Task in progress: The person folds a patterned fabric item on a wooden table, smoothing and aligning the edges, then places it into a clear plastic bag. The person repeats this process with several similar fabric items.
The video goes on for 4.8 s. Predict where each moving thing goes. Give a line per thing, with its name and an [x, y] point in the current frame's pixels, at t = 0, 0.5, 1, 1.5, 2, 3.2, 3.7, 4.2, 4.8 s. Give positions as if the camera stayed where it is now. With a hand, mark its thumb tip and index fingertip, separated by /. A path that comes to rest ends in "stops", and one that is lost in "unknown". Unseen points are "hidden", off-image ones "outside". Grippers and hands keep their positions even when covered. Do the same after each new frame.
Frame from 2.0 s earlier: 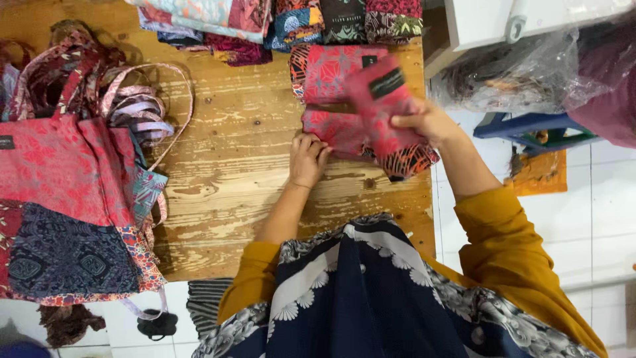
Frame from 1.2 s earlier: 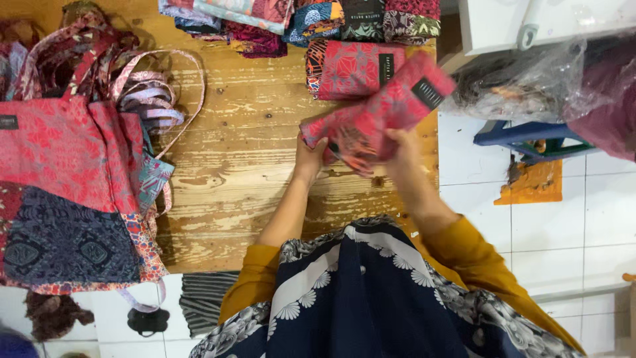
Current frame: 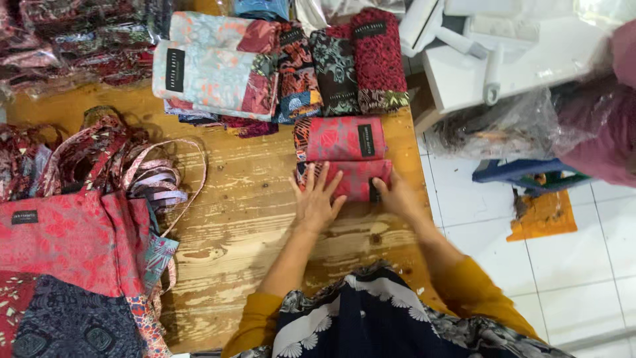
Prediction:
folded pink patterned fabric bundle: [345, 181] [316, 203] [316, 203] [316, 203] [316, 203] [316, 203] [305, 205] [309, 220] [326, 232]
clear plastic bag: hidden hidden hidden [311, 22] outside [207, 232] [212, 252] [239, 254] [231, 268]
pack of clear plastic bags: [338, 10] outside outside [245, 58] outside hidden hidden hidden hidden
left hand: [344, 200]/[337, 173] [316, 226]/[308, 204] [270, 204]/[266, 189] [239, 56]/[248, 59] outside/[254, 10] [169, 270]/[167, 267] [195, 303]/[196, 306] [273, 328]/[272, 321] [246, 299]/[246, 288]
right hand: [383, 178]/[389, 170] [354, 10]/[361, 4] outside [312, 7]/[318, 11] [404, 2]/[402, 9] [265, 234]/[262, 228] [332, 192]/[333, 177] [310, 215]/[301, 183] [336, 216]/[328, 212]

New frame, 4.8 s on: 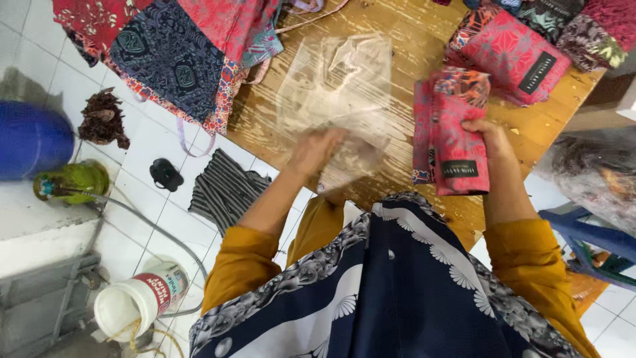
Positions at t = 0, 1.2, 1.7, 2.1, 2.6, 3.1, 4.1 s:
folded pink patterned fabric bundle: [453, 131] [438, 170] [420, 145] [407, 138] [397, 143] [390, 143] [376, 87]
clear plastic bag: [336, 104] [379, 90] [405, 81] [381, 90] [378, 99] [389, 89] [371, 105]
left hand: [330, 141]/[336, 133] [387, 112]/[398, 105] [405, 139]/[413, 125] [359, 117]/[359, 120] [375, 131]/[351, 120] [371, 132]/[355, 119] [378, 145]/[360, 121]
right hand: [467, 126]/[455, 121] [438, 166]/[420, 128] [420, 135]/[415, 121] [413, 131]/[414, 121] [403, 134]/[407, 114] [422, 155]/[414, 137] [421, 133]/[403, 128]

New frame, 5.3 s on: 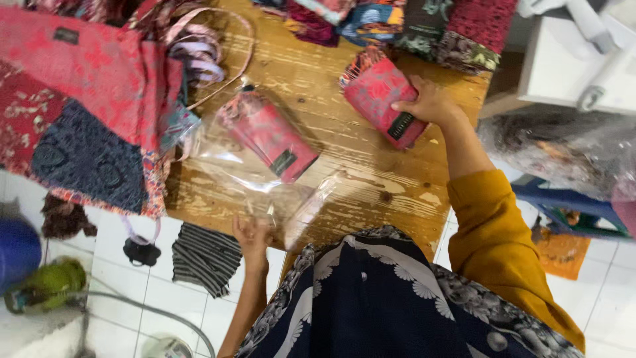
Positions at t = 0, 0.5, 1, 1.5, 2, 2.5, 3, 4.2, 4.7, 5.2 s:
folded pink patterned fabric bundle: [384, 97] [375, 110] [385, 149] [349, 231] [306, 222] [311, 232] [308, 219] [294, 213] [278, 213] [276, 199]
clear plastic bag: [263, 164] [262, 157] [252, 160] [249, 175] [254, 167] [252, 169] [257, 163] [265, 164] [265, 164] [267, 156]
left hand: [271, 229]/[249, 213] [296, 226]/[267, 203] [283, 214]/[279, 208] [266, 216]/[263, 215] [252, 220]/[251, 217] [254, 223]/[250, 223] [263, 226]/[257, 227] [248, 211]/[253, 193] [263, 217]/[276, 201] [263, 212]/[274, 199]
right hand: [393, 107]/[408, 77] [380, 118]/[382, 99] [394, 155]/[396, 127] [373, 234]/[349, 182] [316, 227]/[291, 190] [322, 231]/[294, 194] [313, 219]/[298, 185] [297, 211]/[290, 187] [283, 204]/[287, 188] [311, 219]/[301, 217]

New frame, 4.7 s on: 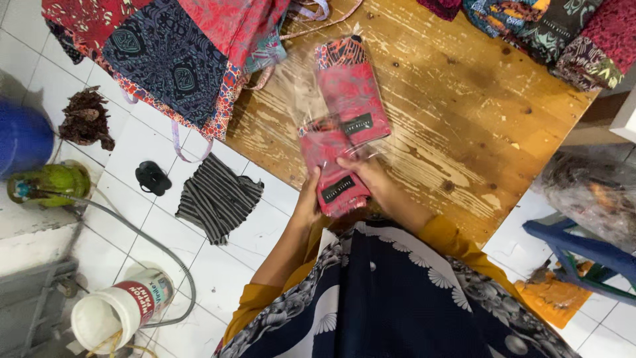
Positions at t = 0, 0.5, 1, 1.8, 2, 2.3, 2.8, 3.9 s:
folded pink patterned fabric bundle: [352, 89] [352, 89] [352, 89] [349, 64] [351, 63] [353, 63] [331, 63] [342, 85]
folded pink patterned fabric bundle: [332, 167] [331, 154] [306, 94] [307, 89] [305, 82] [305, 86] [294, 89] [316, 78]
clear plastic bag: [333, 114] [335, 108] [333, 108] [325, 89] [326, 83] [332, 82] [318, 84] [334, 91]
left hand: [317, 167]/[328, 157] [314, 163]/[323, 155] [323, 166]/[327, 158] [326, 93]/[315, 69] [332, 97]/[319, 69] [367, 142]/[380, 112] [363, 143]/[375, 119] [334, 127]/[337, 106]
right hand: [341, 159]/[342, 146] [362, 183]/[348, 180] [353, 154]/[340, 148] [329, 78]/[332, 50] [339, 64]/[341, 50] [395, 158]/[390, 152] [341, 143]/[345, 118] [361, 114]/[360, 86]

